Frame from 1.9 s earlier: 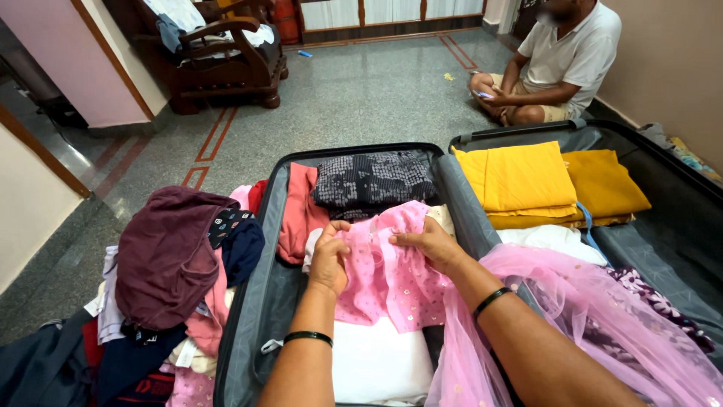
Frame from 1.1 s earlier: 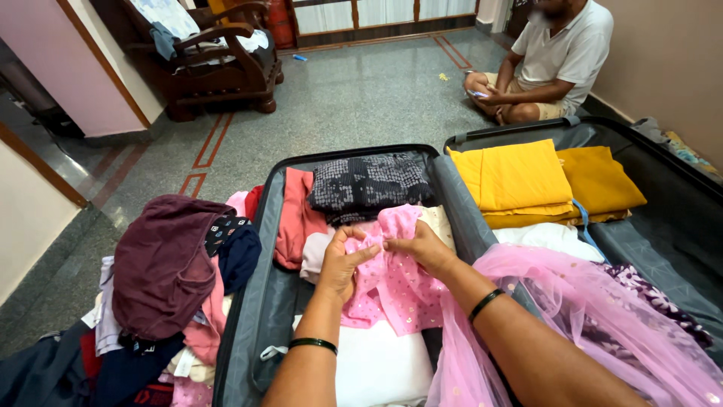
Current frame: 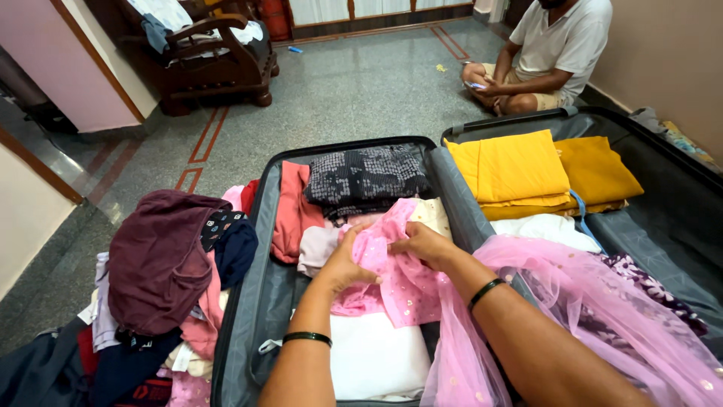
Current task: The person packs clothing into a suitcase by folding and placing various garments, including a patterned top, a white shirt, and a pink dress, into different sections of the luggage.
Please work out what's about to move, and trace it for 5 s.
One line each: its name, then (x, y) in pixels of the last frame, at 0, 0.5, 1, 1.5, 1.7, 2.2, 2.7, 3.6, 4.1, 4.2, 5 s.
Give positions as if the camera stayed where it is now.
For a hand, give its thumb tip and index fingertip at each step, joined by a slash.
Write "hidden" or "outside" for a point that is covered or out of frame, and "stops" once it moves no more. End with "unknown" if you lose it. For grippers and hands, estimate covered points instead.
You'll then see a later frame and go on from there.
pink sequined sleeveless top: (390, 267) (388, 267) (387, 263) (387, 262) (388, 263) (387, 262) (388, 263) (382, 250) (380, 245) stops
left hand: (379, 278)/(368, 225) (372, 258)/(367, 229) (378, 258)/(365, 234) (370, 249)/(358, 227) (368, 248)/(356, 228) (367, 247)/(354, 228) (367, 245)/(353, 226) (345, 243)/(330, 219) (366, 289)/(367, 282) (366, 280)/(365, 275) (348, 235)/(341, 234)
right hand: (389, 249)/(397, 244) (394, 269)/(393, 248) (388, 249)/(391, 227) (381, 245)/(384, 222) (380, 244)/(381, 222) (379, 244)/(378, 220) (380, 243)/(380, 220) (414, 212)/(414, 198) (403, 298)/(380, 274) (399, 301)/(380, 276) (385, 303)/(375, 260)

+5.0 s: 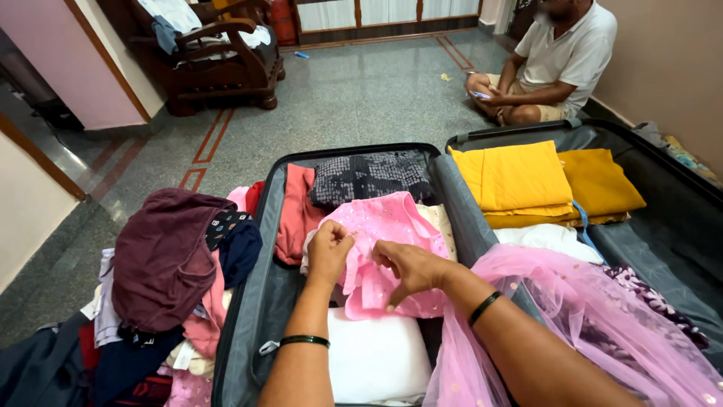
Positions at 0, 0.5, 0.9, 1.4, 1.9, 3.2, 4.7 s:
left hand: (351, 237)/(344, 237) (349, 235)/(342, 233) (354, 241)/(352, 234) (366, 242)/(362, 237) (368, 242)/(363, 237) (376, 243)/(375, 240) (313, 237)/(314, 235)
right hand: (387, 306)/(378, 263) (385, 315)/(382, 300) (379, 289)/(375, 284) (379, 252)/(376, 246) (383, 250)/(383, 242) (390, 237)/(391, 232) (429, 228)/(436, 223)

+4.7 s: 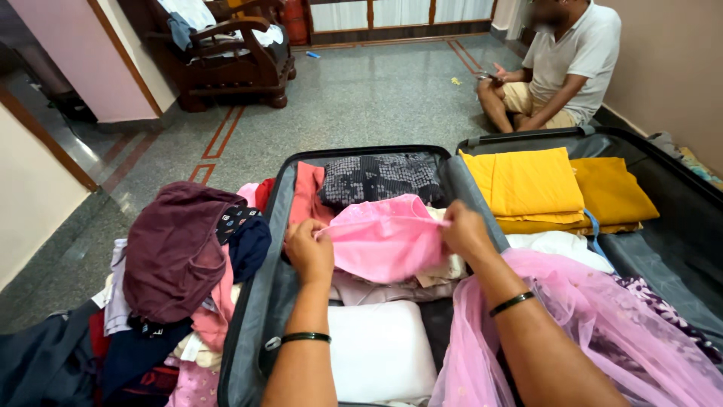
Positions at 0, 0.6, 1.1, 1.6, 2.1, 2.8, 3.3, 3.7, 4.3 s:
pink sequined sleeveless top: (385, 237) (384, 228) (382, 226) (384, 202) (387, 228) (398, 227) (385, 246) (380, 244) (385, 248)
left hand: (321, 234)/(323, 232) (318, 228)/(318, 224) (315, 227)/(311, 222) (300, 217)/(302, 193) (287, 205)/(286, 199) (325, 246)/(328, 242) (337, 271)/(334, 260) (410, 299)/(404, 287) (406, 314)/(407, 293)
right hand: (438, 230)/(445, 226) (446, 209)/(447, 212) (441, 211)/(449, 207) (468, 191)/(465, 173) (497, 190)/(499, 184) (465, 261)/(459, 255) (436, 280)/(434, 276) (430, 283)/(423, 277) (436, 232)/(442, 205)

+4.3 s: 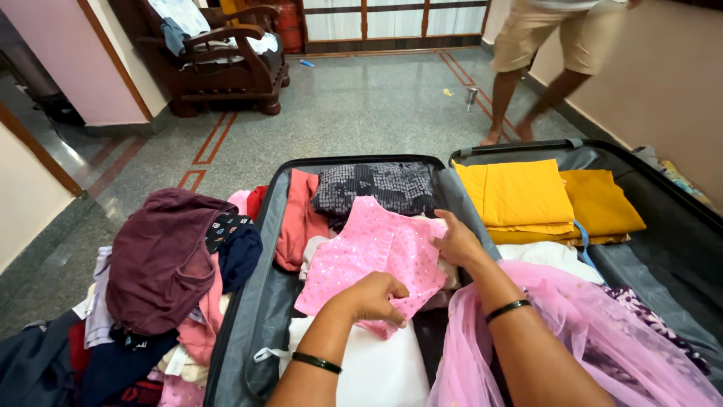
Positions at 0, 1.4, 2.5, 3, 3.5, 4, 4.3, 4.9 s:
pink sequined sleeveless top: (378, 258) (379, 262) (376, 267) (390, 264) (398, 269) (396, 266) (395, 266) (397, 223)
left hand: (399, 324)/(401, 303) (380, 311)/(363, 318) (332, 279)/(322, 271) (366, 299)/(371, 282) (374, 284)/(353, 283) (379, 297)/(364, 295) (376, 297)/(369, 277) (356, 241)/(352, 224)
right hand: (430, 243)/(436, 216) (423, 241)/(419, 227) (391, 229)/(384, 209) (375, 214)/(381, 221) (415, 231)/(409, 211) (421, 237)/(407, 214) (422, 245)/(393, 228) (404, 243)/(401, 240)

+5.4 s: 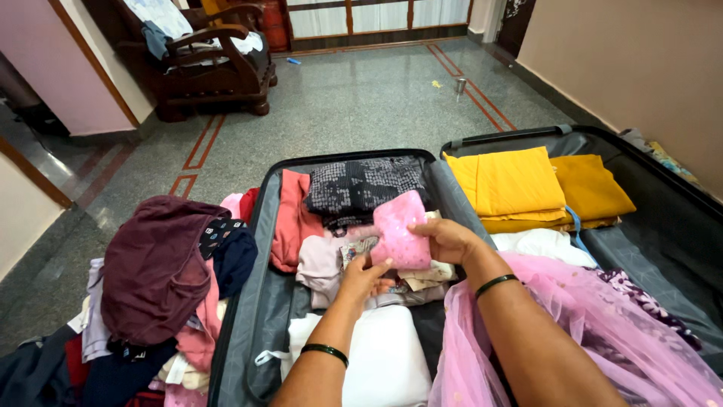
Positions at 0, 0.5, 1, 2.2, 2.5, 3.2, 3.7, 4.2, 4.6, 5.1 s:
pink sequined sleeveless top: (402, 231) (407, 252) (405, 251) (388, 229) (417, 235) (420, 238) (419, 235) (417, 235) stops
left hand: (387, 261)/(386, 258) (390, 268)/(385, 271) (386, 274)/(385, 267) (375, 252)/(371, 238) (380, 250)/(373, 242) (393, 268)/(381, 250) stops
right hand: (411, 228)/(401, 232) (421, 255)/(427, 258) (372, 261)/(372, 231) (408, 220)/(400, 218) (437, 227)/(439, 216) (393, 250)/(399, 223) (393, 250)/(398, 220) (395, 236)/(417, 203) (396, 241)/(411, 213) (390, 247)/(398, 215)

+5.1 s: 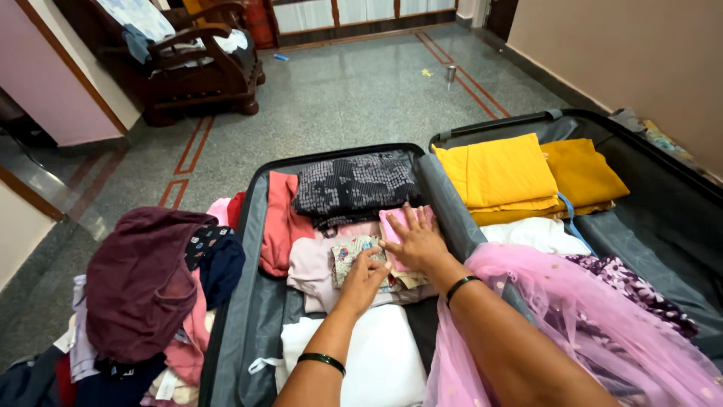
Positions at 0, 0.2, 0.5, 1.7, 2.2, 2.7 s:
sheer pink tulle scarf: (540, 289) (540, 289) (540, 289) (459, 264) (421, 190) (470, 209)
left hand: (389, 266)/(376, 250) (389, 263)/(376, 247) (389, 267)/(377, 249) (302, 212)/(313, 198) (303, 219)/(301, 201) (419, 259)/(414, 229)
right hand: (382, 244)/(389, 211) (384, 242)/(390, 213) (387, 242)/(390, 216) (604, 302)/(616, 295) (494, 151)/(502, 104) (441, 231)/(440, 228)

